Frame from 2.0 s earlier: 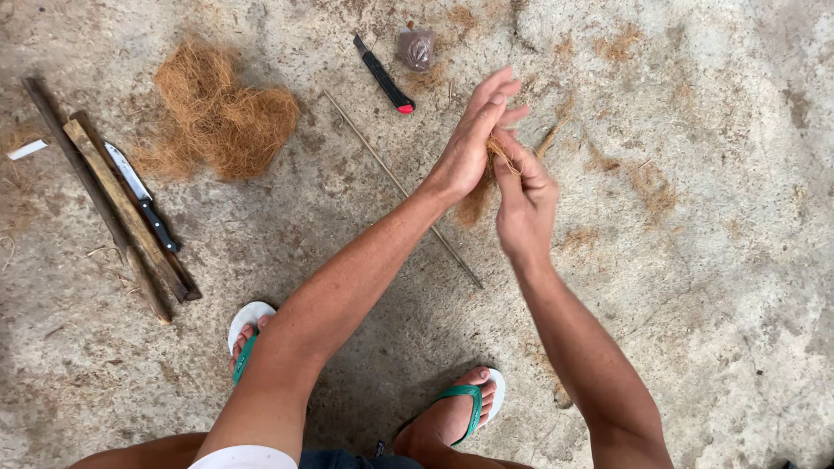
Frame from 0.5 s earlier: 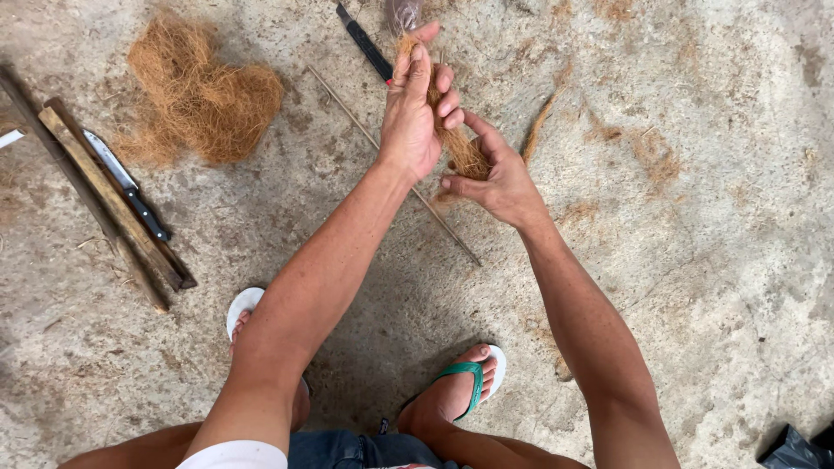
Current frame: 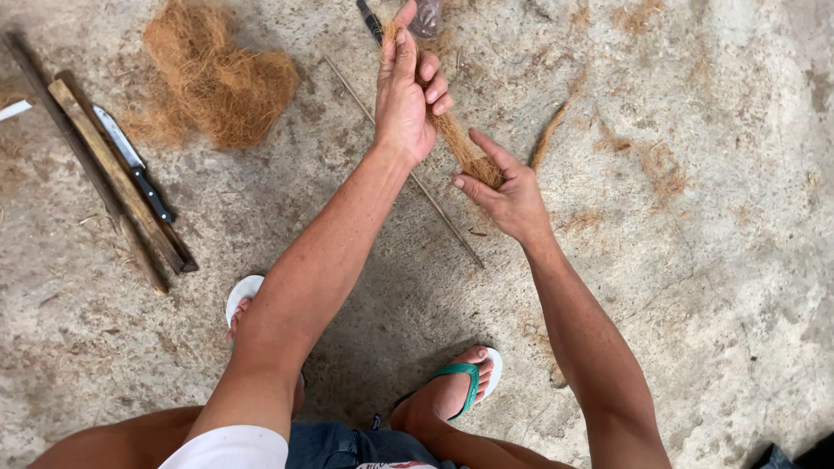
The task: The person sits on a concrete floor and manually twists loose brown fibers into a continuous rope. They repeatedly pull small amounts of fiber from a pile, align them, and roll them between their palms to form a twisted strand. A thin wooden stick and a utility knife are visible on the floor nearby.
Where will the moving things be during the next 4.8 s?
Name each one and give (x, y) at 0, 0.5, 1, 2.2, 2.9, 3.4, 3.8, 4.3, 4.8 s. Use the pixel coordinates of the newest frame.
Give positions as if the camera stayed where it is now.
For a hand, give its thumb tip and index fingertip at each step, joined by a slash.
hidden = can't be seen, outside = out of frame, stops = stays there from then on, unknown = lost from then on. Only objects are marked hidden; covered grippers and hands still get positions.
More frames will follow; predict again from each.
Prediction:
brown fiber strand: (442, 117) (415, 121) (358, 94) (363, 88) (421, 166) (490, 89) (366, 89) (383, 91) (395, 59)
left hand: (404, 38)/(409, 3) (360, 45)/(371, 29) (292, 43)/(292, 19) (337, 34)/(351, 13) (398, 55)/(404, 4) (478, 140)/(478, 81) (363, 70)/(362, 42) (334, 93)/(351, 44) (404, 111)/(411, 81)
right hand: (458, 183)/(470, 134) (457, 183)/(464, 156) (455, 162)/(451, 150) (441, 121)/(449, 91) (424, 162)/(415, 112) (533, 9)/outside (364, 96)/(360, 69) (391, 94)/(371, 55) (403, 43)/(399, 18)

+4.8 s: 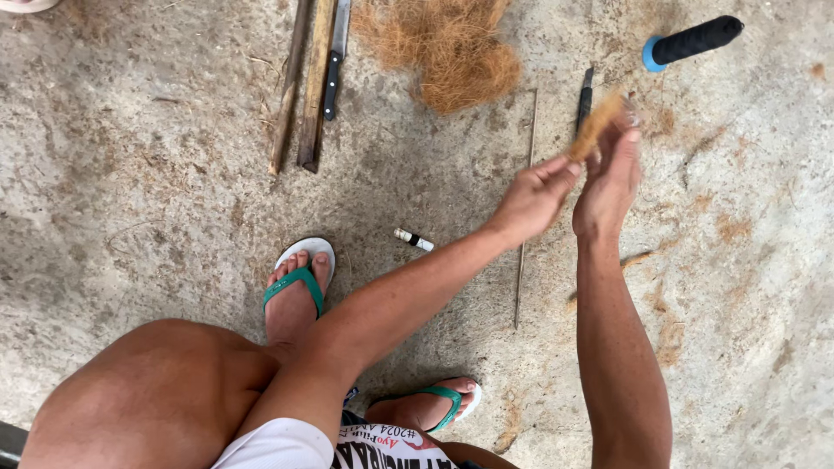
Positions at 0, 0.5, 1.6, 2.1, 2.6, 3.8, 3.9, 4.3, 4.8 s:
brown fiber strand: (589, 137) (562, 156) (522, 134) (519, 154) (538, 171) (524, 144) (541, 150) (579, 173) (573, 204)
left hand: (567, 177)/(579, 158) (516, 118)/(532, 96) (522, 153)/(539, 137) (507, 152)/(525, 147) (545, 195)/(566, 193) (533, 168)/(545, 171) (539, 180)/(543, 192) (544, 210)/(539, 215) (572, 175)/(572, 139)
right hand: (632, 142)/(618, 114) (550, 171)/(543, 149) (523, 173)/(526, 150) (541, 189)/(520, 175) (602, 172)/(575, 152) (509, 220)/(511, 211) (534, 190)/(547, 171) (597, 169)/(600, 147) (605, 221)/(573, 179)

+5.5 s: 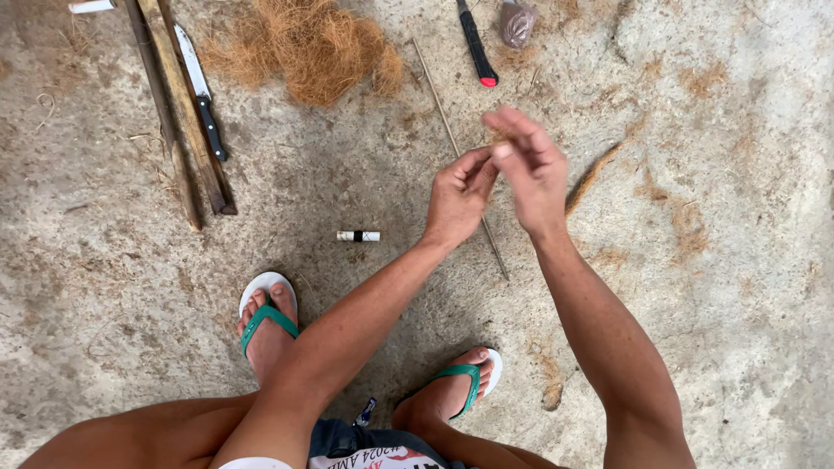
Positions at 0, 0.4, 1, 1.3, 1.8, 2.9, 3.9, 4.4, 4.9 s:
brown fiber strand: (498, 143) (461, 159) (540, 165) (488, 139) (496, 164) (463, 140) (451, 129) (497, 158) (511, 114)
left hand: (499, 166)/(506, 153) (449, 115)/(452, 74) (528, 186)/(538, 174) (487, 120)/(495, 101) (479, 155)/(500, 128) (439, 143)/(456, 142) (424, 135)/(430, 112) (504, 191)/(510, 174) (504, 182)/(508, 179)
right hand: (515, 141)/(505, 112) (485, 165)/(466, 133) (631, 123)/(588, 71) (485, 156)/(482, 134) (538, 145)/(513, 110) (472, 169)/(460, 154) (452, 176)/(440, 167) (547, 147)/(522, 134) (524, 137)/(523, 112)

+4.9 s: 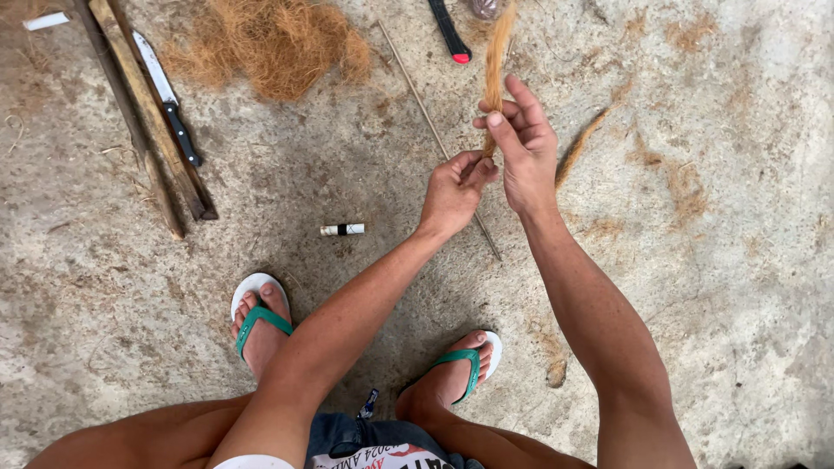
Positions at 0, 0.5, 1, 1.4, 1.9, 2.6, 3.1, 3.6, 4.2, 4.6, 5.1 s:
brown fiber strand: (493, 91) (471, 132) (511, 116) (460, 154) (536, 146) (466, 122) (509, 140) (432, 105) (464, 126) (562, 128) (551, 117)
left hand: (492, 164)/(497, 160) (453, 124)/(467, 87) (503, 155)/(510, 142) (436, 120)/(443, 83) (529, 183)/(530, 140) (421, 93)/(415, 61) (498, 170)/(508, 147) (439, 125)/(439, 117) (445, 151)/(438, 133) (433, 165)/(436, 158) (358, 128)/(353, 122)
right hand: (505, 115)/(504, 88) (495, 142)/(472, 114) (571, 112)/(529, 78) (463, 140)/(452, 120) (613, 99)/(587, 43) (465, 139)/(457, 121) (558, 104)/(547, 70) (465, 148)/(460, 126) (471, 165)/(466, 160) (542, 151)/(545, 150) (508, 135)/(517, 126)

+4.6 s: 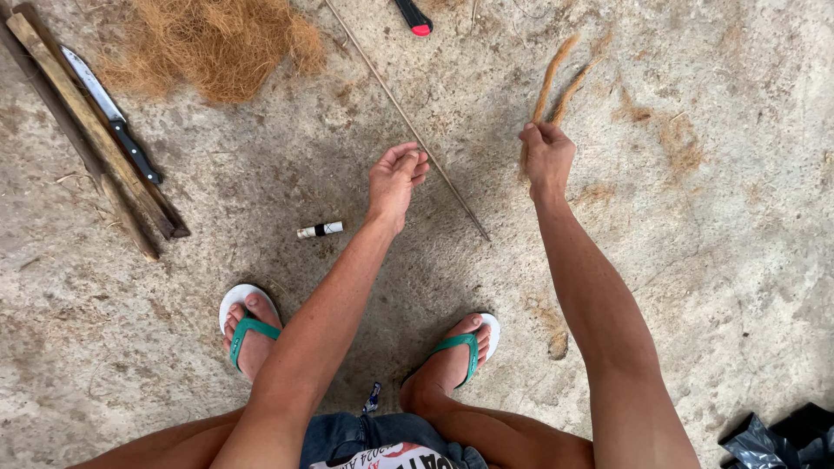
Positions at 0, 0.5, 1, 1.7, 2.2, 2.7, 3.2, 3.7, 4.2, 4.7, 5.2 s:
brown fiber strand: (542, 102) (531, 88) stops
loose brown fiber bundle: hidden hidden hidden (302, 32) (256, 9) outside outside outside (324, 19) (286, 15) (427, 56)
small brown fiber tuft: hidden hidden hidden hidden hidden hidden hidden hidden (444, 71) (373, 79) (308, 99)
left hand: (414, 154)/(417, 147) (335, 124)/(329, 118) (290, 80)/(278, 62) (264, 56)/outside (268, 61)/(206, 0) (263, 73)/(207, 8) (258, 72)/(235, 37) (248, 65)/(183, 6) (331, 39)/(318, 12) (291, 14)/outside (432, 100)/(429, 81)
right hand: (527, 128)/(532, 125) (489, 115)/(498, 104) (315, 64)/(331, 6) (293, 37)/outside (256, 17)/(259, 12) outside outside outside (437, 29)/(437, 14) (387, 37)/(393, 38) (449, 33)/(447, 19)

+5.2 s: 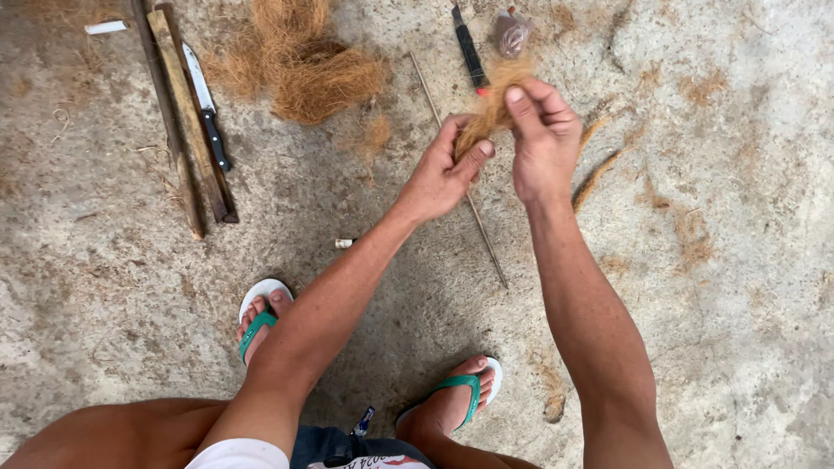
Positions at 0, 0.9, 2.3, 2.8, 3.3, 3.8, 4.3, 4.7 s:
loose brown fiber bundle: (490, 111) (566, 152) (529, 175) (526, 179) (522, 183) (498, 167) (557, 164) (514, 186)
left hand: (487, 147)/(485, 131) (515, 192)/(527, 194) (502, 119)/(504, 82) (563, 166)/(565, 109) (514, 129)/(538, 140) (472, 95)/(500, 76) (551, 180)/(565, 139) (509, 137)/(528, 126)
right hand: (514, 96)/(515, 84) (620, 122)/(635, 110) (547, 176)/(526, 147) (627, 146)/(586, 102) (560, 144)/(538, 117) (512, 157)/(505, 145) (608, 152)/(589, 100) (541, 141)/(550, 106)

